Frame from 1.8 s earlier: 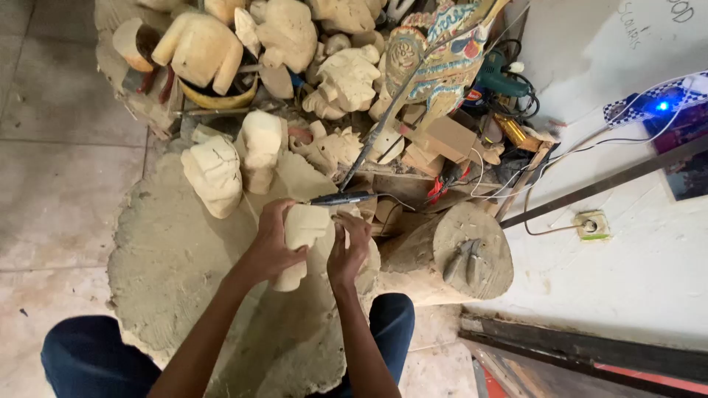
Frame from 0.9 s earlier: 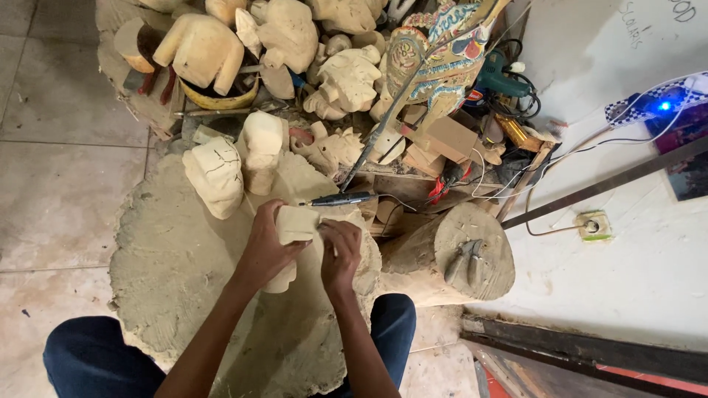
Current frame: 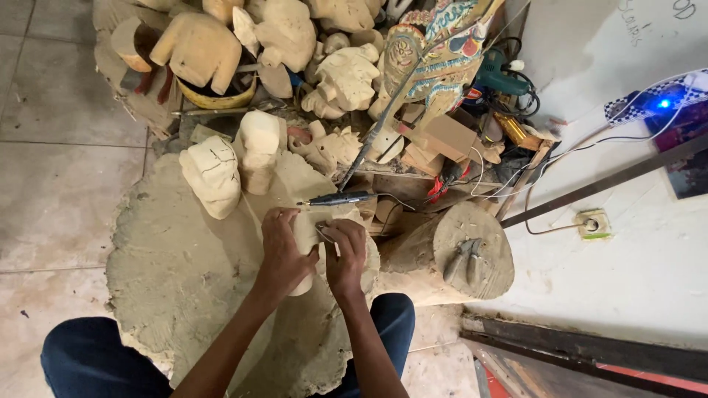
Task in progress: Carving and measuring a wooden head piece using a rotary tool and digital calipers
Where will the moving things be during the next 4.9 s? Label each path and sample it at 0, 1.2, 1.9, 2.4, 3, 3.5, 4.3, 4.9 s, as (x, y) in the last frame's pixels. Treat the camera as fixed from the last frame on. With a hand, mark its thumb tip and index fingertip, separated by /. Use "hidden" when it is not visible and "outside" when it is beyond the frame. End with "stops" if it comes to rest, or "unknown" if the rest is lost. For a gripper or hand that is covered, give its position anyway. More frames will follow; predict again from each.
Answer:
small folded piece of sandpaper: (323, 230) (324, 229) (339, 218) (332, 222) (328, 223) stops
left hand: (316, 251)/(300, 213) (313, 248)/(299, 210) (311, 251)/(297, 210) (310, 252)/(298, 210) (308, 251)/(293, 206) (310, 250)/(290, 207) stops
right hand: (323, 232)/(323, 230) (329, 228)/(322, 230) (346, 220)/(346, 221) (343, 221)/(338, 222) (330, 228)/(329, 228) (331, 231)/(324, 227) stops

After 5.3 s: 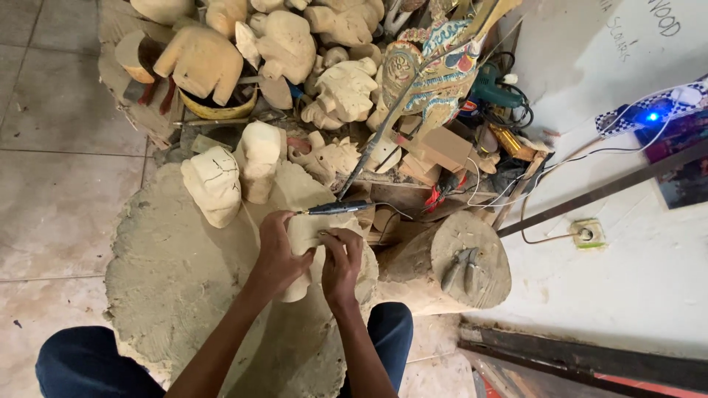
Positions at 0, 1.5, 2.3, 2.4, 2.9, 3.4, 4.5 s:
left hand: (312, 255)/(294, 216) (319, 258)/(306, 222) (315, 254)/(299, 215) (312, 260)/(299, 214) (311, 270)/(302, 218) stops

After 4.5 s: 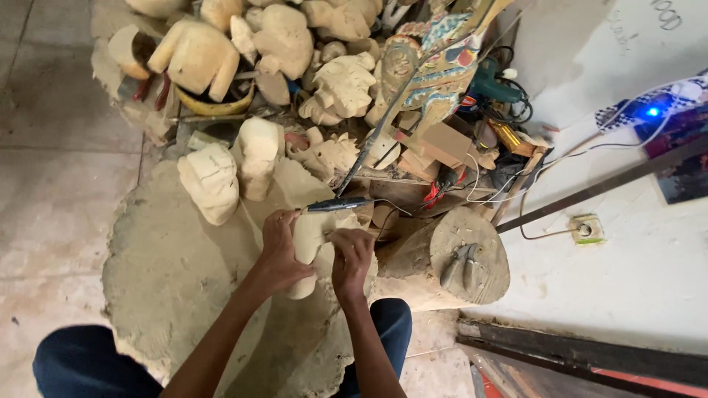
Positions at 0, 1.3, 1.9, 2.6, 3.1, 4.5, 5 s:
pale carved wooden head: (308, 244) (304, 244) (305, 243) (304, 243) (301, 242) (294, 241) (295, 241)
small folded piece of sandpaper: (329, 234) (323, 236) (326, 233) (347, 221) (324, 230) stops
left hand: (311, 271)/(301, 215) (309, 270)/(296, 215) (308, 269)/(297, 215) (307, 267)/(298, 212) (304, 263)/(302, 210) (305, 254)/(293, 207) (307, 252)/(288, 210)
right hand: (332, 236)/(327, 237) (322, 237)/(315, 238) (330, 234)/(325, 236) (354, 224)/(347, 223) (328, 231)/(321, 234) stops

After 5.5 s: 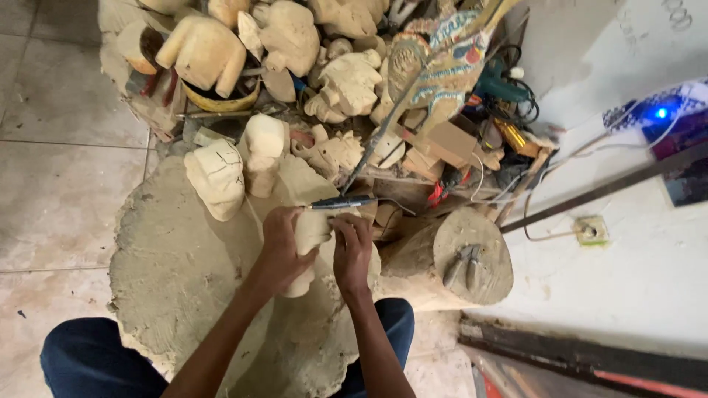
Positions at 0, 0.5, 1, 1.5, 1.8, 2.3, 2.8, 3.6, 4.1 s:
small folded piece of sandpaper: (333, 222) (337, 226) (341, 231) (326, 238) (329, 231) (326, 232) (327, 235) (314, 237) (317, 237)
left hand: (314, 252)/(301, 213) (319, 268)/(308, 214) (310, 269)/(308, 214) (312, 264)/(314, 214) (307, 264)/(310, 210) (307, 262)/(308, 209) (307, 264)/(308, 210) stops
right hand: (337, 224)/(331, 224) (339, 225)/(332, 228) (343, 234)/(340, 233) (326, 240)/(321, 240) (332, 235)/(328, 235) (329, 234)/(324, 235) (330, 238)/(323, 239) (318, 239)/(314, 239) (321, 239)/(314, 240)

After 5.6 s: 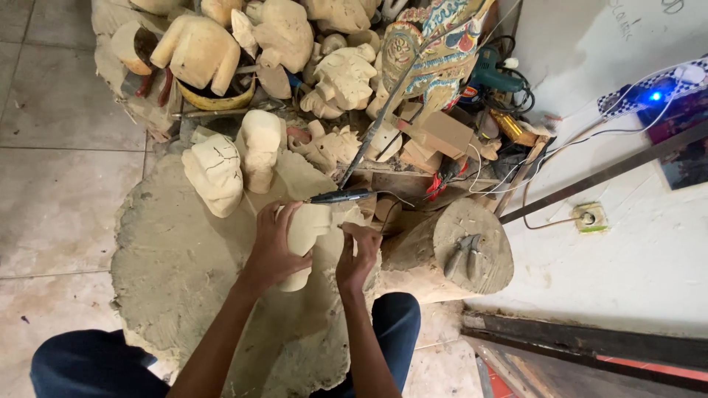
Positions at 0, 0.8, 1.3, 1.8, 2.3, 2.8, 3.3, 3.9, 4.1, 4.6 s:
small folded piece of sandpaper: (343, 226) (320, 231) (320, 237) (321, 234) (320, 236) (320, 234) (326, 230) (322, 234) (327, 229) (326, 224)
right hand: (346, 228)/(343, 227) (322, 236)/(324, 236) (318, 241)/(315, 241) (320, 238)/(316, 239) (323, 238)/(318, 238) (325, 236)/(318, 239) (333, 233)/(325, 235) (326, 238)/(322, 240) (331, 233)/(325, 236) (333, 224)/(326, 223)

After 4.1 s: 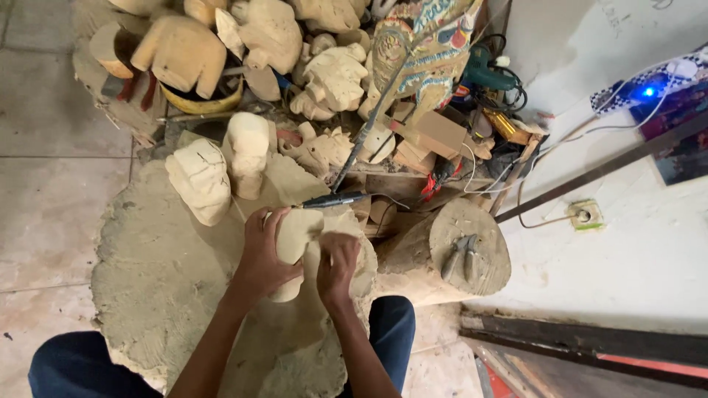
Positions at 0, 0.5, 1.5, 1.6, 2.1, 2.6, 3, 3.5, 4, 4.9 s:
small folded piece of sandpaper: (320, 237) (318, 231) (332, 230) (329, 230) (322, 228) (320, 224) (312, 229) (315, 231) (323, 225) (315, 223)
right hand: (324, 240)/(318, 244) (326, 232)/(318, 231) (335, 231)/(334, 235) (329, 231)/(327, 233) (324, 233)/(318, 235) (323, 229)/(319, 227) (313, 239)/(306, 236) (327, 230)/(323, 225) (328, 236)/(329, 231) (318, 234)/(314, 228)

